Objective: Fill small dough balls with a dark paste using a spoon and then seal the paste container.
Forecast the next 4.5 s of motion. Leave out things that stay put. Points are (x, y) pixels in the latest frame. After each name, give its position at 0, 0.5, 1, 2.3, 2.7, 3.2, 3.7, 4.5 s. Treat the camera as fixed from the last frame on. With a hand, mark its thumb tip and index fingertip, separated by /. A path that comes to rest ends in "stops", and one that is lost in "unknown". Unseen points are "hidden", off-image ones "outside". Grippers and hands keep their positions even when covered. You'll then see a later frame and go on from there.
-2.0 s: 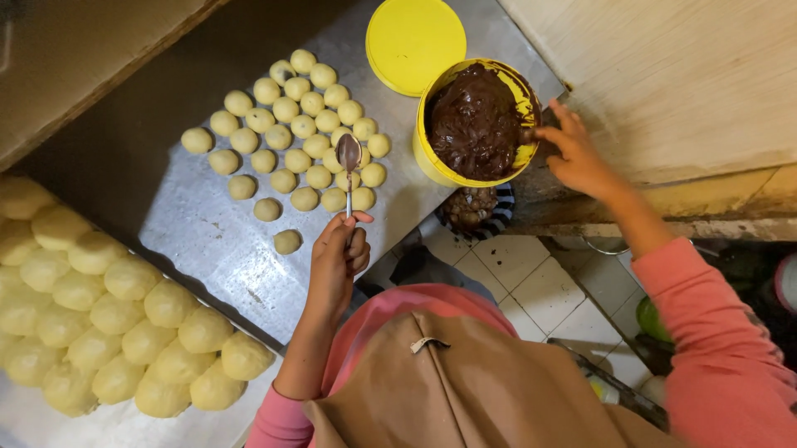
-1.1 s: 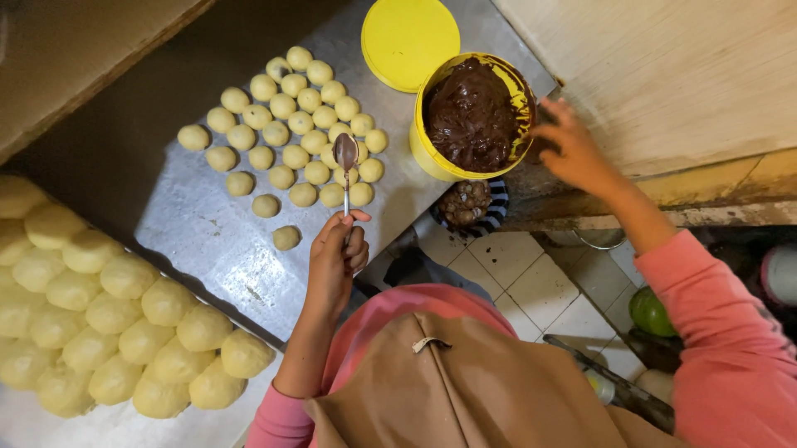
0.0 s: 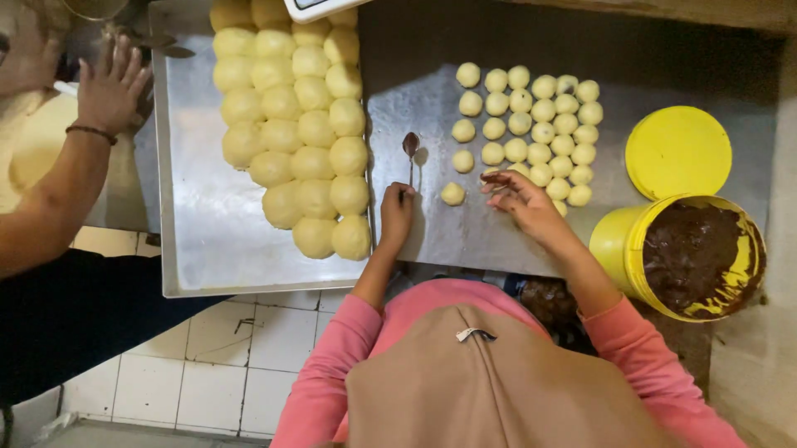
metal spoon: (411, 159) (373, 179) (287, 255) (653, 225) (644, 216) (610, 211) (523, 211) (440, 221)
grey cloth: hidden hidden hidden (706, 351) (726, 328) (705, 229) (620, 247) (532, 265)
left hand: (410, 191)/(410, 193) (380, 205)/(373, 203) (318, 272)/(308, 265) (652, 264)/(648, 263) (648, 252)/(641, 253) (619, 249)/(614, 252) (545, 239)/(539, 241) (465, 231)/(460, 232)
right hand: (497, 201)/(489, 177) (478, 86)/(477, 51) outside (727, 365)/(718, 347) (769, 326)/(754, 311) (724, 233)/(715, 225) (632, 210)/(627, 211) (546, 296)/(544, 290)

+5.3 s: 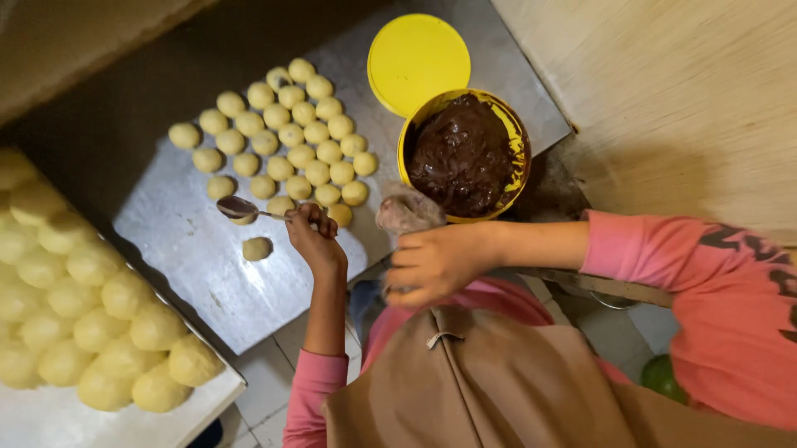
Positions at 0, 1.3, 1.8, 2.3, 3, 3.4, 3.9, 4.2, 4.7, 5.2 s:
metal spoon: (258, 212) (360, 55) (354, 66) (373, 112) (387, 126) (398, 117) (451, 39) (406, 135) (402, 140) (365, 115)
round yellow lid: (418, 65) (422, 64) (446, 90) (458, 145) (462, 150) (472, 143) (503, 103) (465, 155) stops
grey cloth: (408, 213) (533, 94) stops
left hand: (300, 205)/(299, 217) (384, 75)/(371, 76) (393, 76)/(382, 81) (407, 147)/(397, 133) (406, 159)/(396, 142) (415, 155)/(397, 139) (462, 97)/(446, 82) (410, 176)/(397, 154) (404, 173)/(395, 157) (421, 153)/(380, 130)
right hand: (399, 301)/(395, 294) (474, 35)/(489, 30) (510, 65)/(523, 47) (525, 136)/(536, 114) (526, 135)/(530, 122) (539, 118)/(539, 113) (566, 90)/(565, 75) (531, 127)/(535, 108) (526, 132)/(546, 108) (440, 200)/(435, 127)

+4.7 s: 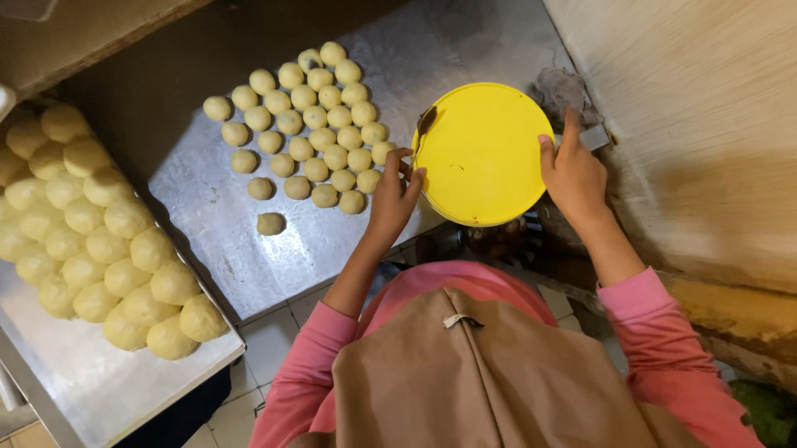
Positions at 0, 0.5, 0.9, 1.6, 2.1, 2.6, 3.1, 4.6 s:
metal spoon: (420, 137) (386, 109) (388, 116) (414, 135) (548, 170) (399, 76) (391, 93) (472, 101)
round yellow lid: (483, 153) (478, 154) (468, 147) (482, 150) stops
grey cloth: (563, 96) (563, 96) (563, 96) (542, 109) (575, 148) (451, 195) (443, 194) (556, 82)
left hand: (418, 169)/(411, 153) (437, 151)/(399, 125) (431, 144)/(399, 128) (448, 174)/(412, 149) (518, 179)/(522, 159) (438, 115)/(404, 107) (433, 112)/(410, 117) (451, 131)/(456, 135)
right hand: (547, 138)/(572, 114) (451, 199)/(453, 126) (446, 201)/(440, 125) (526, 121)/(526, 91) (589, 120)/(582, 131) (449, 224)/(445, 211) (448, 217)/(442, 210) (576, 88)/(619, 58)

